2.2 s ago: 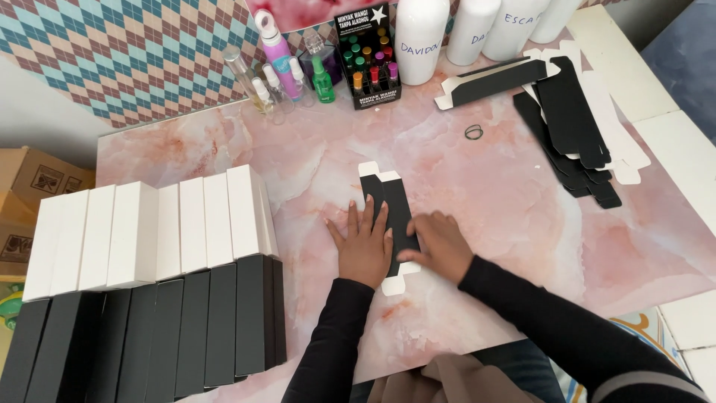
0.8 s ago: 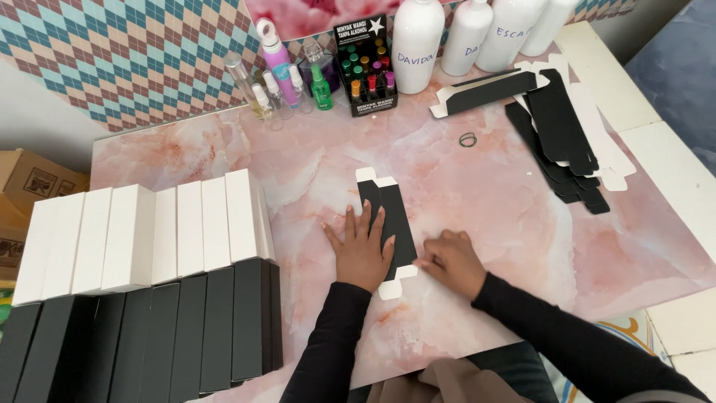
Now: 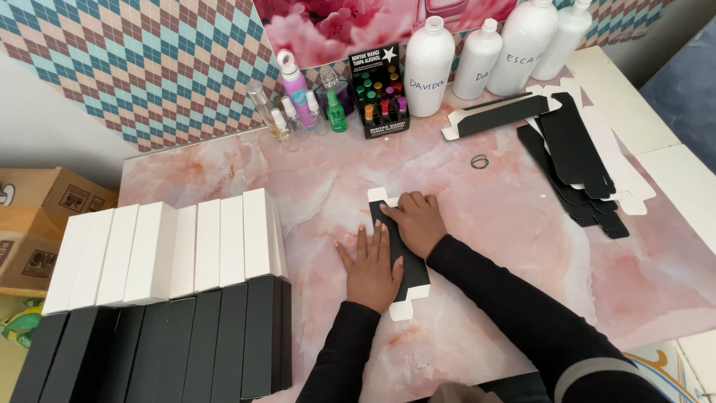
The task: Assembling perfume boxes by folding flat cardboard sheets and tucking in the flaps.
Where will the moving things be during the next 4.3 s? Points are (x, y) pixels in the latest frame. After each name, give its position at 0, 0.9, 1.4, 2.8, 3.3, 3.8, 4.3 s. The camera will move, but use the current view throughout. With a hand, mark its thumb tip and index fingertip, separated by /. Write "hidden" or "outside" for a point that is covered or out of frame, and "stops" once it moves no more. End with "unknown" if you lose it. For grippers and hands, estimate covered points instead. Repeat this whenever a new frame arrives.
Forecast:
left hand: (400, 258)/(385, 228) (404, 259)/(391, 229) (407, 259)/(399, 232) (395, 249)/(367, 220) (386, 255)/(384, 230) (398, 255)/(379, 228) (398, 256)/(377, 228)
right hand: (396, 214)/(385, 210) (418, 256)/(416, 254) (410, 207)/(416, 208) (399, 247)/(395, 221) (397, 247)/(397, 242) (393, 193)/(405, 194) (381, 213)/(404, 201)

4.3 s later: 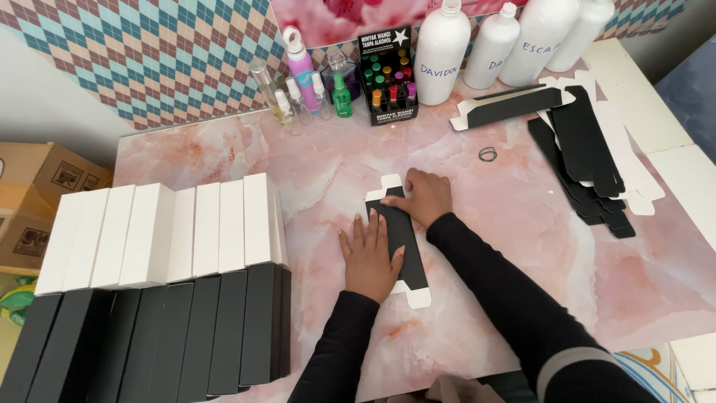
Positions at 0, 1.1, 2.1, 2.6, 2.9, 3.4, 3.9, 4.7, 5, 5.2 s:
left hand: (402, 247)/(382, 218) (402, 246)/(383, 218) (401, 244)/(382, 218) (392, 241)/(382, 218) stops
right hand: (386, 203)/(409, 191) (419, 258)/(430, 255) (423, 294)/(440, 291) (395, 228)/(410, 231) (405, 289)/(425, 287) (403, 230)/(422, 231) (399, 192)/(418, 195) (409, 257)/(396, 240) (388, 202)/(386, 184) (400, 203)/(401, 182)

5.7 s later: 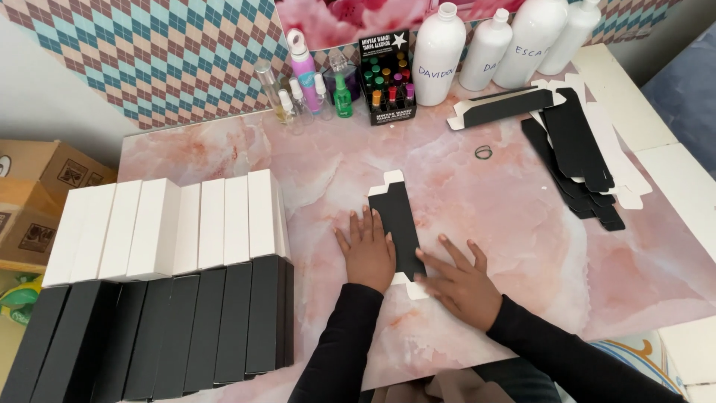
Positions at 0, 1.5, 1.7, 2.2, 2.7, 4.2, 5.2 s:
black cardboard perfume box with white flaps: (397, 234) (407, 242) (410, 231) (407, 239) (410, 247) (409, 254) (405, 256)
left hand: (389, 235)/(375, 210) (391, 233)/(380, 207) (384, 230)/(372, 205) (400, 217)/(359, 182) (407, 225)/(383, 185) (407, 227)/(388, 191) (399, 218)/(374, 186)
right hand: (430, 284)/(416, 278) (418, 258)/(423, 223) (408, 216)/(416, 188) (416, 206)/(415, 193) (419, 197)/(424, 174) (409, 208)/(406, 189) (410, 207)/(409, 208)

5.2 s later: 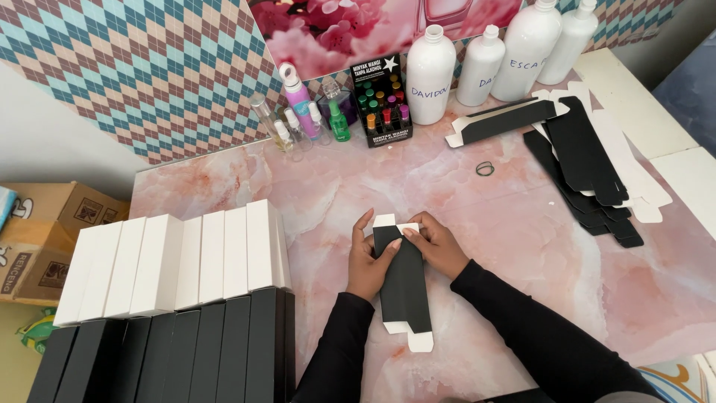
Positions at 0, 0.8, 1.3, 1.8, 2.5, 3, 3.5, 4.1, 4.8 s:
black cardboard perfume box with white flaps: (404, 281) (405, 277) (422, 287) (414, 283) (413, 283) (411, 284) (409, 285) (408, 288) (403, 288)
left hand: (395, 243)/(369, 211) (392, 240)/(367, 211) (384, 235)/(395, 220) (390, 245)/(382, 215) (400, 254)/(396, 229) (398, 246)/(393, 226) (396, 245)/(395, 228) (399, 245)/(397, 235) (391, 239)/(387, 225)
right hand: (407, 230)/(407, 231) (407, 229)/(408, 230) (396, 244)/(390, 222) (400, 246)/(397, 236) (400, 249)/(402, 241) (401, 248)/(404, 240) (403, 239)/(414, 224) (404, 246)/(415, 207) (408, 236)/(409, 219)

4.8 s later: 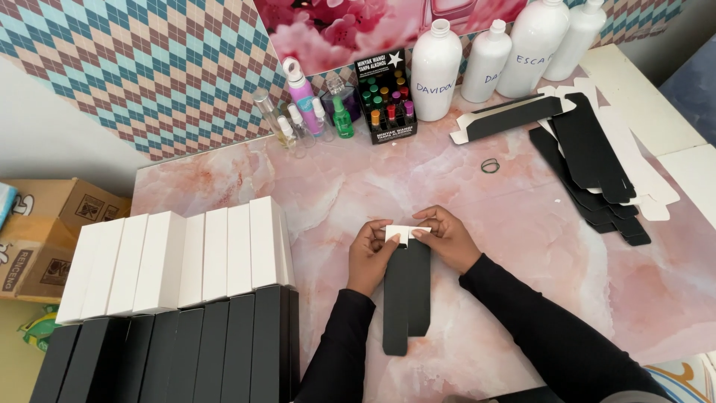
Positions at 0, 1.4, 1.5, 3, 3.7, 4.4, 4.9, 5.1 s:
black cardboard perfume box with white flaps: (407, 285) (368, 216) (371, 222) (400, 276) (405, 274) (406, 280) stops
left hand: (396, 236)/(391, 222) (363, 220)/(350, 201) (362, 221)/(351, 202) (391, 237)/(378, 216) (397, 240)/(380, 215) (402, 246)/(389, 236) (397, 240)/(391, 230) (392, 235)/(395, 228)
right hand: (413, 234)/(413, 216) (408, 257)/(412, 243) (413, 241)/(413, 234) (403, 257)/(404, 236) (407, 240)/(416, 221) (409, 234)/(413, 237) (405, 236)/(407, 240) (408, 234)/(412, 242)

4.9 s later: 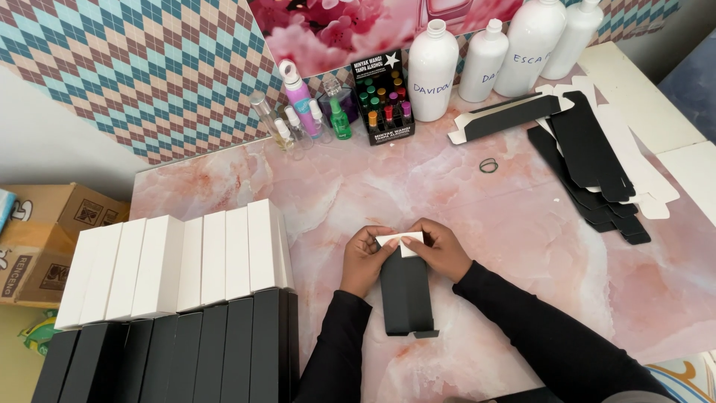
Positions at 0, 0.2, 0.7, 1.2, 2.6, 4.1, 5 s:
black cardboard perfume box with white flaps: (405, 285) (407, 287) (410, 288) (394, 251) (401, 224) (417, 257) (425, 257)
left hand: (395, 242)/(389, 232) (391, 237)/(393, 229) (392, 237)/(396, 225) (375, 229)/(367, 217) (390, 234)/(392, 211) (410, 277)/(413, 245) (418, 267)/(416, 265)
right hand: (404, 238)/(405, 242) (407, 235)/(411, 244) (413, 230)/(424, 245) (405, 248)/(399, 239) (404, 249)/(410, 224) (428, 285)/(415, 256) (430, 264)/(437, 245)

